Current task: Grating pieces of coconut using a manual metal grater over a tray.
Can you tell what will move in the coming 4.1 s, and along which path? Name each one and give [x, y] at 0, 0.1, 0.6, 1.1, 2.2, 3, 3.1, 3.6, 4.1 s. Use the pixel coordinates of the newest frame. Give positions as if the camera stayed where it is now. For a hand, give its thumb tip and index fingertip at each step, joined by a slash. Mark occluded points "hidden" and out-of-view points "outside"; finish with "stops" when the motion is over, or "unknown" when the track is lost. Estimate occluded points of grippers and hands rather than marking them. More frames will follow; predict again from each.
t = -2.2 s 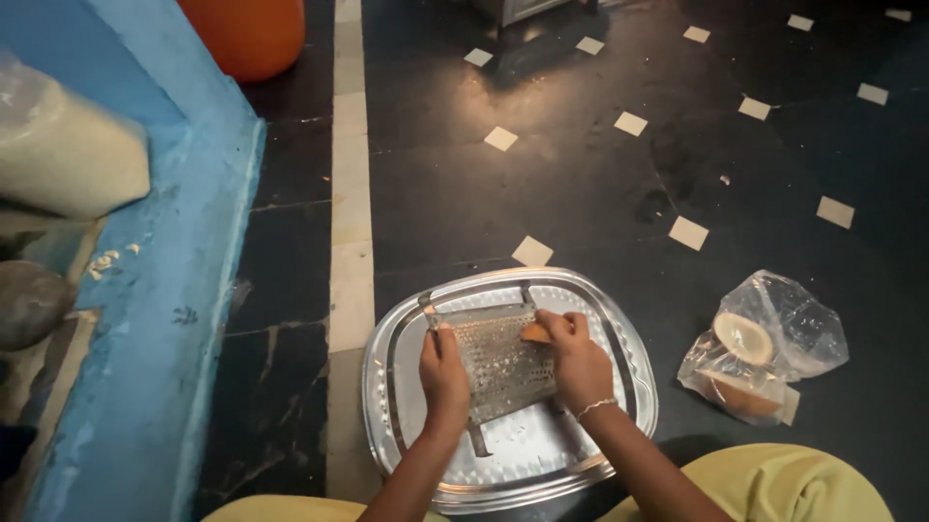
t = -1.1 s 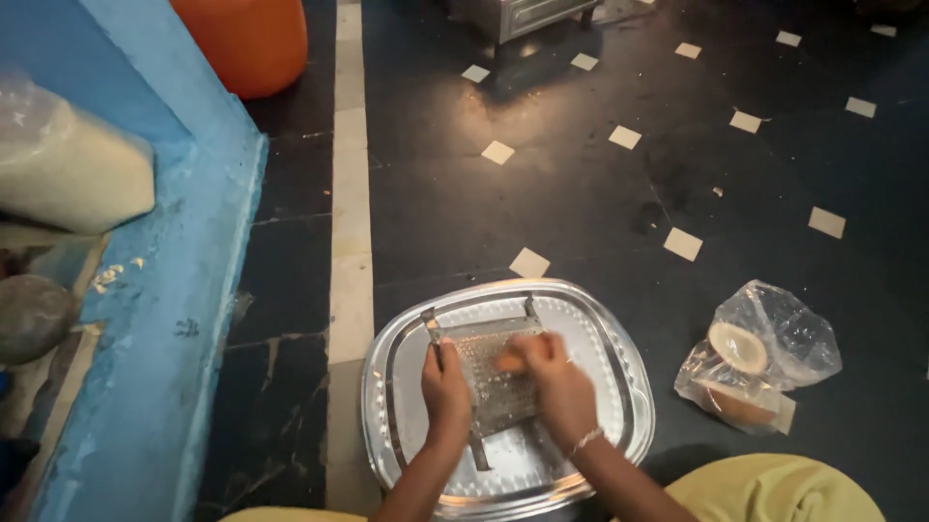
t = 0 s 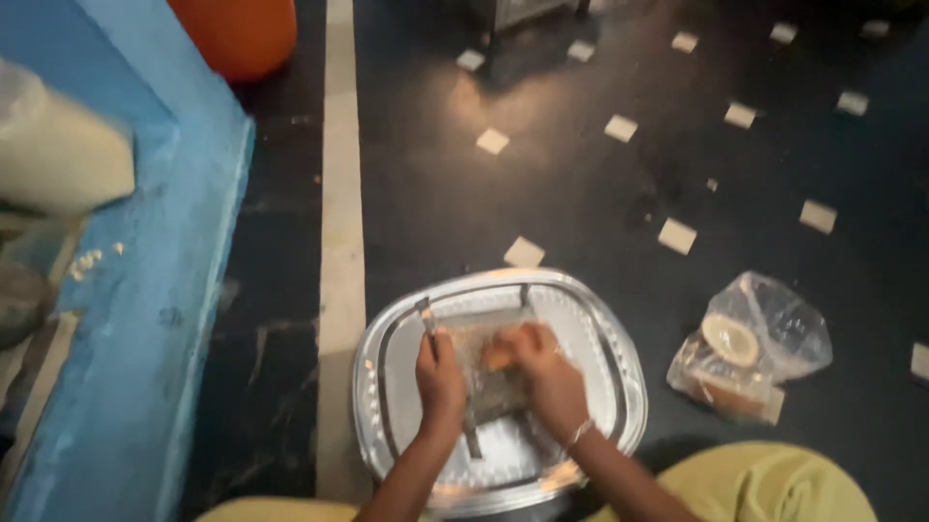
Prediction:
coconut piece with brown skin: [499, 355] [536, 330] [496, 357] [502, 354] [542, 328] [506, 344] [492, 355] [520, 329] [488, 362]
right hand: [526, 365]/[504, 336] [549, 335]/[536, 313] [531, 367]/[502, 338] [524, 357]/[507, 332] [559, 339]/[539, 313] [533, 350]/[509, 324] [520, 360]/[496, 334] [535, 340]/[522, 312] [521, 364]/[495, 341]

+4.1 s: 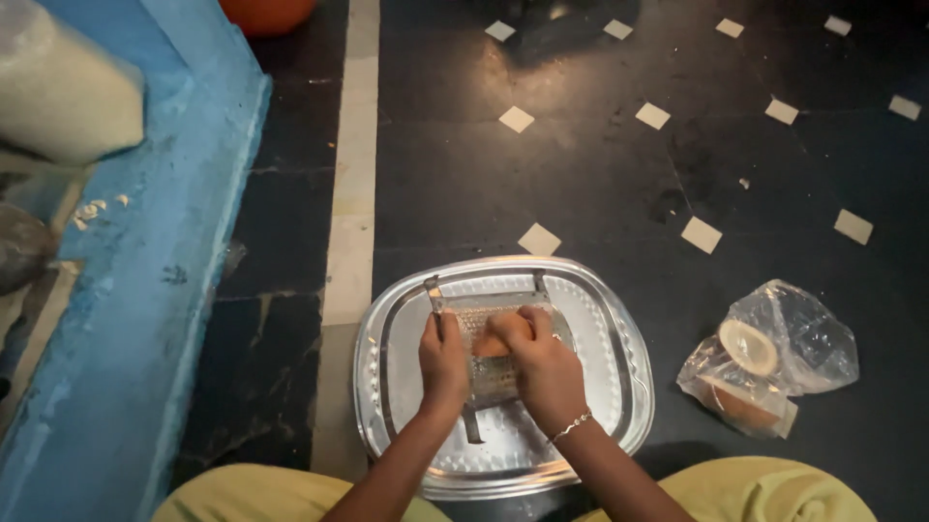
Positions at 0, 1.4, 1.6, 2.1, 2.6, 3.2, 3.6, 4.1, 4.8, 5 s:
coconut piece with brown skin: [492, 345] [497, 346] [517, 330] [516, 341] [514, 337] [537, 325] [520, 333] [499, 342] [585, 309] [588, 306]
right hand: [526, 350]/[501, 325] [529, 348]/[505, 323] [542, 335]/[522, 311] [536, 346]/[519, 322] [537, 342]/[517, 320] [554, 328]/[540, 303] [541, 339]/[524, 311] [532, 349]/[508, 316] [581, 319]/[571, 297] [581, 314]/[569, 293]

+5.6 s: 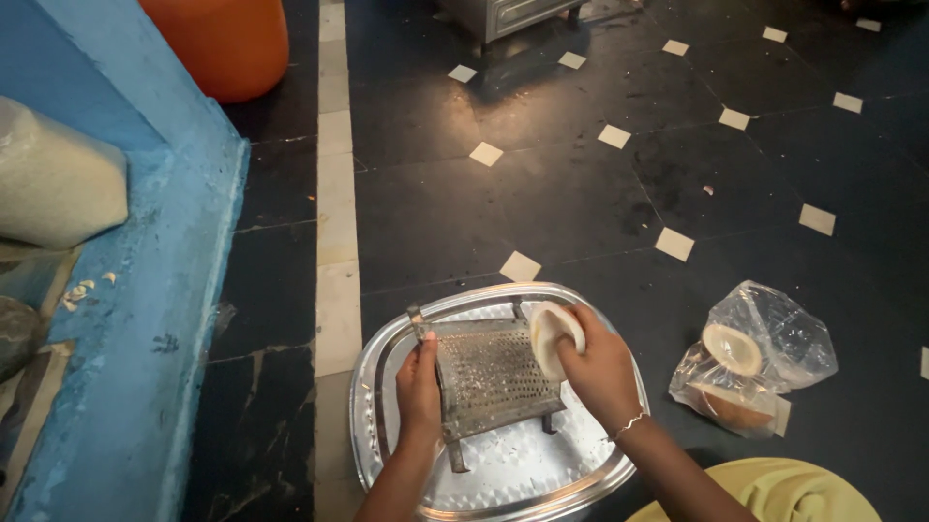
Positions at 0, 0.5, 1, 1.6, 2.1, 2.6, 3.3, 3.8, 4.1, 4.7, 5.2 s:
coconut piece with brown skin: [555, 339] [537, 340] [505, 356] [498, 356] [493, 373] [489, 386] [507, 363] [508, 376] [491, 382] [485, 384] [484, 392]
left hand: [428, 337]/[447, 353] [427, 336]/[452, 336] [430, 339]/[451, 335] [456, 358]/[421, 324] [457, 358]/[414, 323] [452, 359]/[418, 321] [452, 360]/[416, 323] [452, 369]/[415, 335] [438, 352]/[416, 349] [498, 415]/[465, 385] unknown
right hand: [564, 336]/[565, 307] [548, 344]/[544, 315] [523, 349]/[504, 332] [524, 359]/[504, 334] [513, 360]/[499, 343] [507, 367]/[496, 353] [528, 356]/[512, 341] [526, 366]/[511, 350] [510, 390]/[493, 363] [499, 398]/[484, 368] [506, 399]/[483, 368]

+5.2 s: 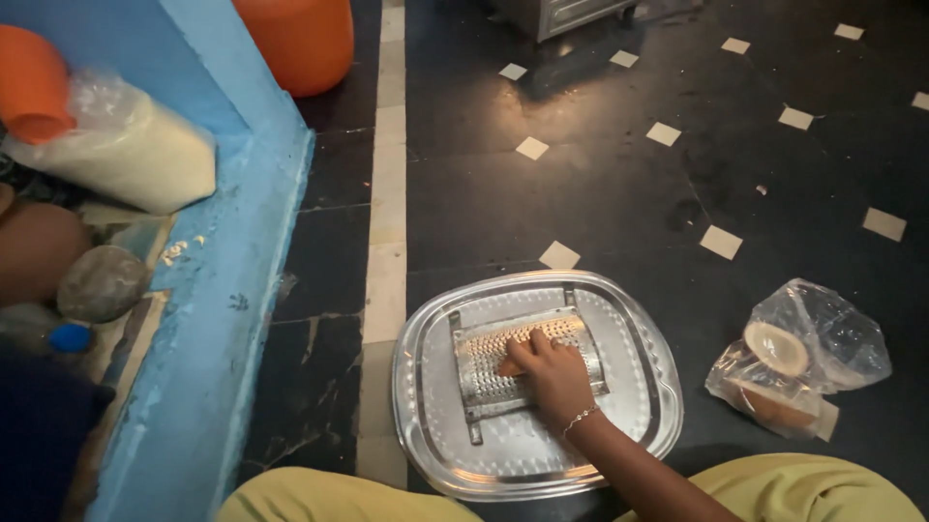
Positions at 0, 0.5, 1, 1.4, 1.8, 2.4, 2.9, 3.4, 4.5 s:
metal grater: [524, 361] [524, 361] [524, 361] [524, 361] [523, 349] [516, 343] [519, 350] [522, 353] [516, 347]
coconut piece with brown skin: [511, 365] [512, 362] [511, 365] [508, 364] [574, 317] [581, 313] [558, 316] [554, 321] [545, 320]
right hand: [531, 374]/[511, 343] [534, 373]/[513, 344] [527, 373]/[511, 347] [526, 367]/[510, 342] [572, 316]/[569, 294] [572, 317]/[568, 305] [578, 328]/[567, 290] [571, 331]/[560, 292] [547, 326]/[549, 298]

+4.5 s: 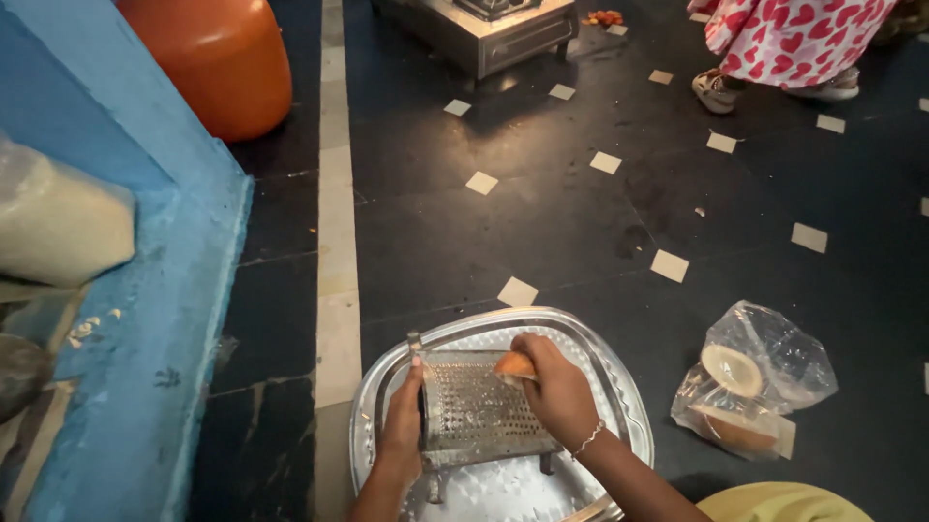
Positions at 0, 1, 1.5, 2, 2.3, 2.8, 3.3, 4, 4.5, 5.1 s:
metal grater: [488, 406] [475, 412] [473, 414] [471, 417] [467, 420] [470, 413] [472, 401] [469, 408] [473, 401] [474, 401]
coconut piece with brown skin: [515, 367] [486, 391] [486, 393] [487, 396] [483, 396] [503, 389] [517, 380] [512, 385] [525, 372] [515, 377]
left hand: [416, 362]/[445, 369] [412, 366]/[456, 366] [411, 367]/[457, 367] [412, 368]/[462, 372] [411, 370]/[461, 374] [415, 374]/[451, 377] [415, 372]/[450, 381] [411, 371]/[447, 386] [411, 371]/[447, 399] [407, 374]/[450, 388]
right hand: [518, 373]/[517, 343] [512, 395]/[485, 366] [511, 395]/[488, 367] [514, 385]/[492, 367] [515, 384]/[495, 362] [522, 386]/[504, 367] [533, 399]/[511, 370] [533, 391]/[514, 366] [524, 411]/[512, 368] [525, 404]/[507, 368]

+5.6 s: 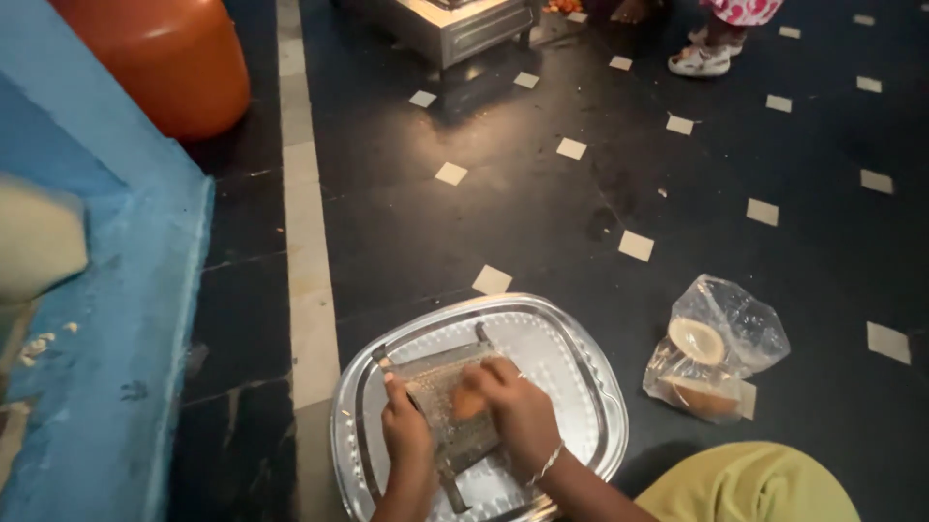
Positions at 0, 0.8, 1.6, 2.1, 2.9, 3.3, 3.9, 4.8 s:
coconut piece with brown skin: [467, 399] [502, 360] [467, 382] [489, 365] [474, 374] [499, 366] [495, 361] [542, 352]
right hand: [497, 386]/[478, 361] [508, 377]/[492, 344] [489, 364]/[474, 355] [505, 363]/[489, 344] [490, 375]/[467, 358] [506, 368]/[489, 345] [499, 374]/[481, 354] [526, 373]/[513, 337]

